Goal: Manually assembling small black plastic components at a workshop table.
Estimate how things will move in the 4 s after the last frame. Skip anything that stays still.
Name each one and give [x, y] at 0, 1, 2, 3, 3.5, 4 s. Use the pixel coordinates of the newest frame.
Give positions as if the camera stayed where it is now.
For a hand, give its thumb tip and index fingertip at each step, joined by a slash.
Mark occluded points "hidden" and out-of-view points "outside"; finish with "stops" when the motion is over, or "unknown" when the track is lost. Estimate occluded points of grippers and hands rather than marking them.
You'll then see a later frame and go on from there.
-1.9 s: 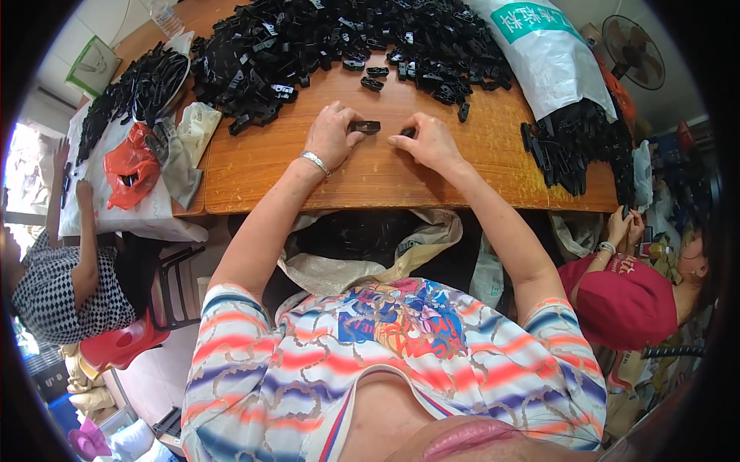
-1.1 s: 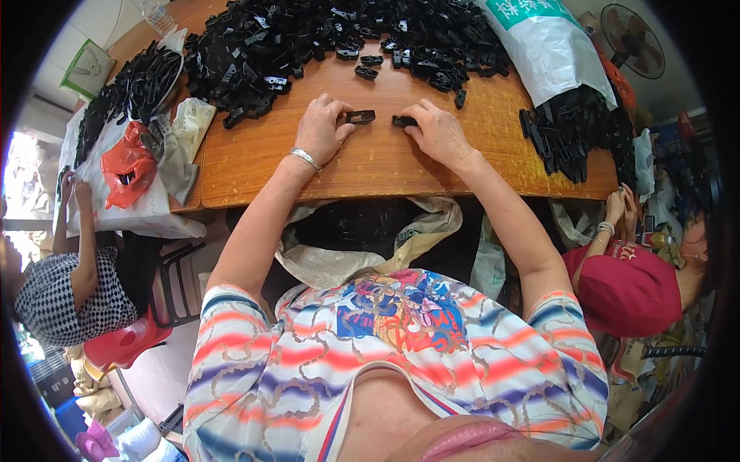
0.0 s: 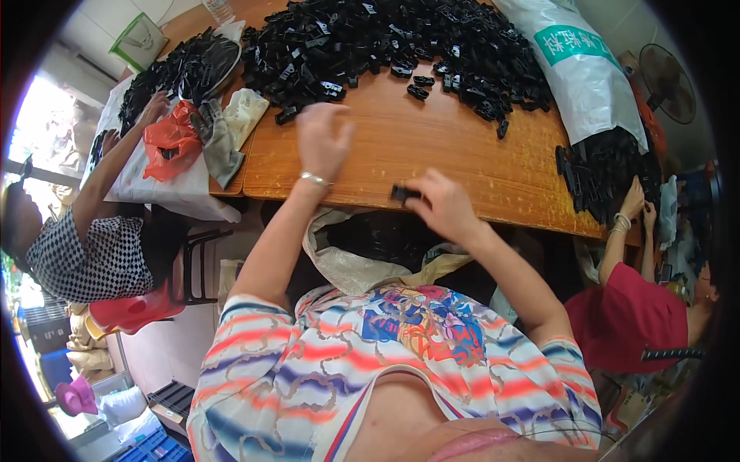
black plastic buckle frame: hidden [379, 118] [398, 149] [396, 156] [387, 156] [398, 167]
black plastic buckle insert: hidden hidden [429, 142] [418, 149] [400, 155] [405, 166]
left hand: [349, 122]/[345, 110] [380, 126]/[379, 107] [395, 152]/[391, 142] [395, 166]/[391, 140] [389, 164]/[384, 149] [391, 158]/[383, 153]
right hand: [410, 203]/[410, 188] [435, 109]/[434, 104] [434, 148]/[432, 135] [425, 157]/[421, 143] [405, 157]/[400, 147] [406, 172]/[402, 158]

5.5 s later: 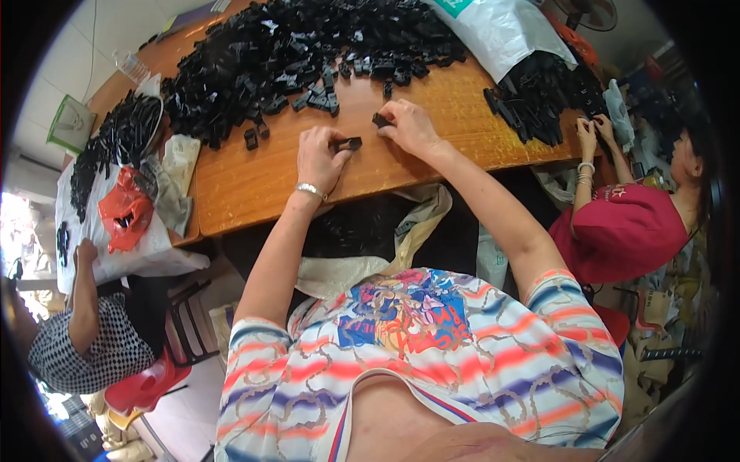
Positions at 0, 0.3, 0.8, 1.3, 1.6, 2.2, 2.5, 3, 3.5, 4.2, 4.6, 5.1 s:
black plastic buckle insert: [382, 120] [357, 137] [355, 142] hidden hidden hidden hidden hidden hidden hidden hidden hidden
black plastic buckle frame: hidden hidden hidden hidden [320, 113] [341, 146] [337, 144] [345, 149] hidden hidden hidden hidden
black plastic buckle insert: [387, 90] [387, 90] [387, 90] [387, 90] [387, 90] [364, 117] [349, 138] [352, 145] hidden hidden hidden hidden
black plastic buckle frame: hidden hidden hidden hidden hidden hidden hidden hidden [301, 103] [342, 150] stops
black plastic buckle insert: hidden hidden hidden hidden hidden [402, 77] [402, 77] [402, 77] [402, 77] [414, 96] [355, 138] [353, 142]
left hand: [345, 152]/[339, 138] [346, 153]/[339, 139] [345, 145]/[340, 140] [319, 115]/[318, 101] [314, 108]/[313, 105] [334, 149]/[329, 133] [336, 150]/[332, 137] [340, 142]/[331, 143] [302, 108]/[297, 99] [338, 158]/[332, 139] [339, 156]/[332, 143] [338, 142]/[330, 143]
right hand: [382, 129]/[383, 115] [358, 142]/[352, 128] [354, 154]/[349, 138] [369, 229]/[361, 209] [377, 147]/[379, 136] [367, 124]/[367, 114] [350, 145]/[345, 134] [350, 152]/[346, 139] [372, 202]/[371, 192] [415, 98]/[413, 88] [362, 143]/[354, 134] [355, 148]/[344, 137]

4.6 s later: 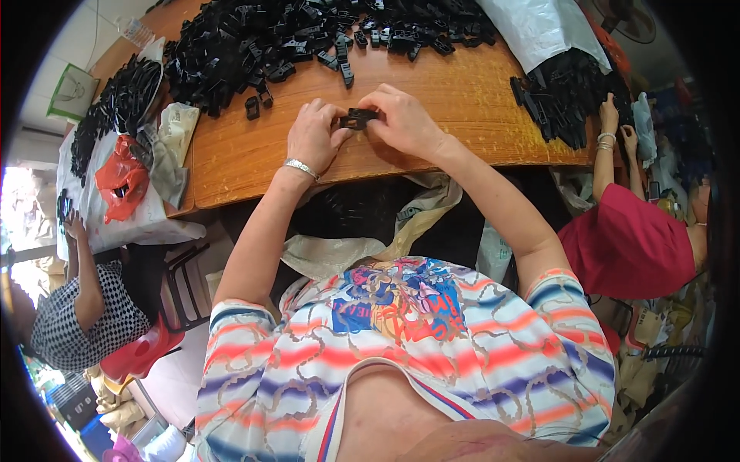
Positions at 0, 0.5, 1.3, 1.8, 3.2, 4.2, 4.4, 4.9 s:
black plastic buckle insert: hidden hidden hidden [394, 45] [360, 113] hidden hidden hidden
black plastic buckle frame: [347, 75] [347, 75] [347, 75] [347, 75] [347, 75] [349, 106] [351, 114] [342, 112]
black plastic buckle insert: hidden hidden hidden hidden [413, 61] [413, 61] [407, 62] [356, 107]
left hand: [346, 130]/[340, 116] [346, 115]/[337, 115] [313, 61]/[317, 58] [344, 116]/[338, 114] [346, 121]/[339, 116] [335, 101]/[337, 96] [341, 111]/[336, 105] [339, 121]/[334, 107]
right hand: [372, 118]/[364, 108] [364, 123]/[353, 110] [377, 168]/[379, 160] [396, 46]/[392, 37] [362, 120]/[358, 109] [412, 85]/[415, 76] [408, 65]/[414, 57] [356, 111]/[353, 100]

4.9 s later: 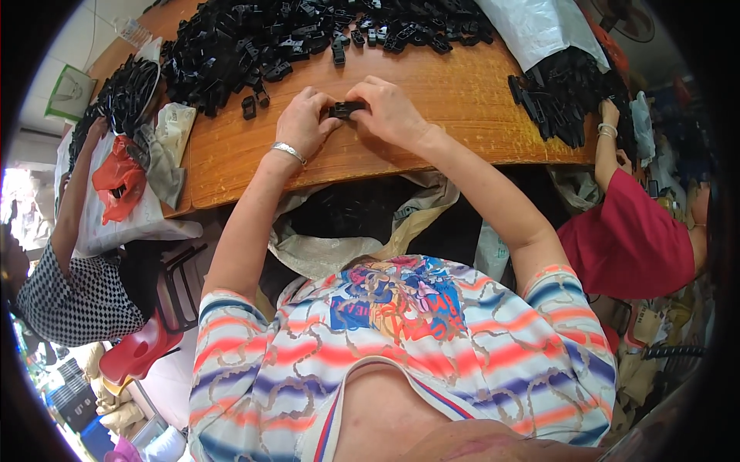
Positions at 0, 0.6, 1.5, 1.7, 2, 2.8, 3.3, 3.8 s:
black plastic buckle frame: hidden hidden [342, 44] [341, 43] [351, 63] [359, 104] [361, 105] [355, 107]
black plastic buckle insert: hidden hidden hidden [404, 41] [392, 41] [402, 80] [394, 89] [366, 102]
left hand: [337, 121]/[332, 107] [338, 111]/[327, 111] [345, 48]/[334, 41] [339, 42]/[334, 40] [348, 62]/[342, 60] [357, 114]/[353, 98] [351, 117]/[345, 104] [351, 116]/[346, 103]
right hand: [353, 111]/[351, 100] [349, 122]/[346, 108] [408, 70]/[400, 62] [410, 41]/[403, 29] [402, 39]/[389, 28] [393, 81]/[403, 75] [401, 90]/[394, 78] [365, 107]/[363, 94]

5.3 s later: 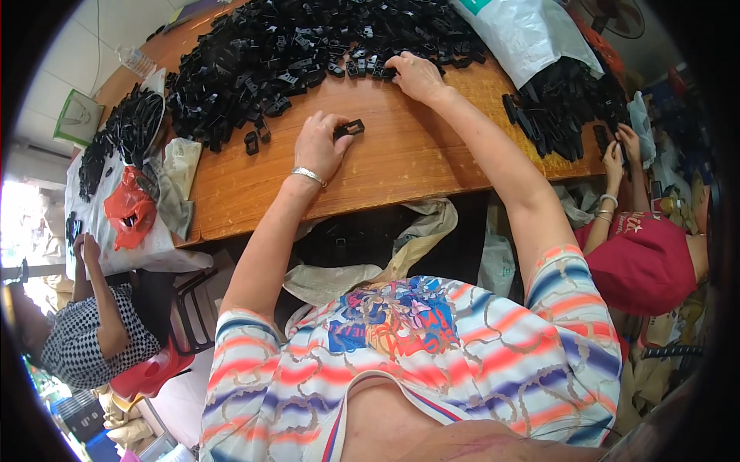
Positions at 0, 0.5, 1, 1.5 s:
black plastic buckle frame: [349, 128] [343, 129] [349, 133] [356, 218]
black plastic buckle insert: [386, 73] [355, 119] [354, 130] [363, 216]
left hand: [347, 136]/[342, 123] [344, 136]/[339, 122] [345, 126]/[340, 126] [339, 110]/[338, 99]
right hand: [394, 76]/[389, 64] [362, 121]/[362, 110] [357, 141]/[360, 125] [370, 226]/[368, 206]

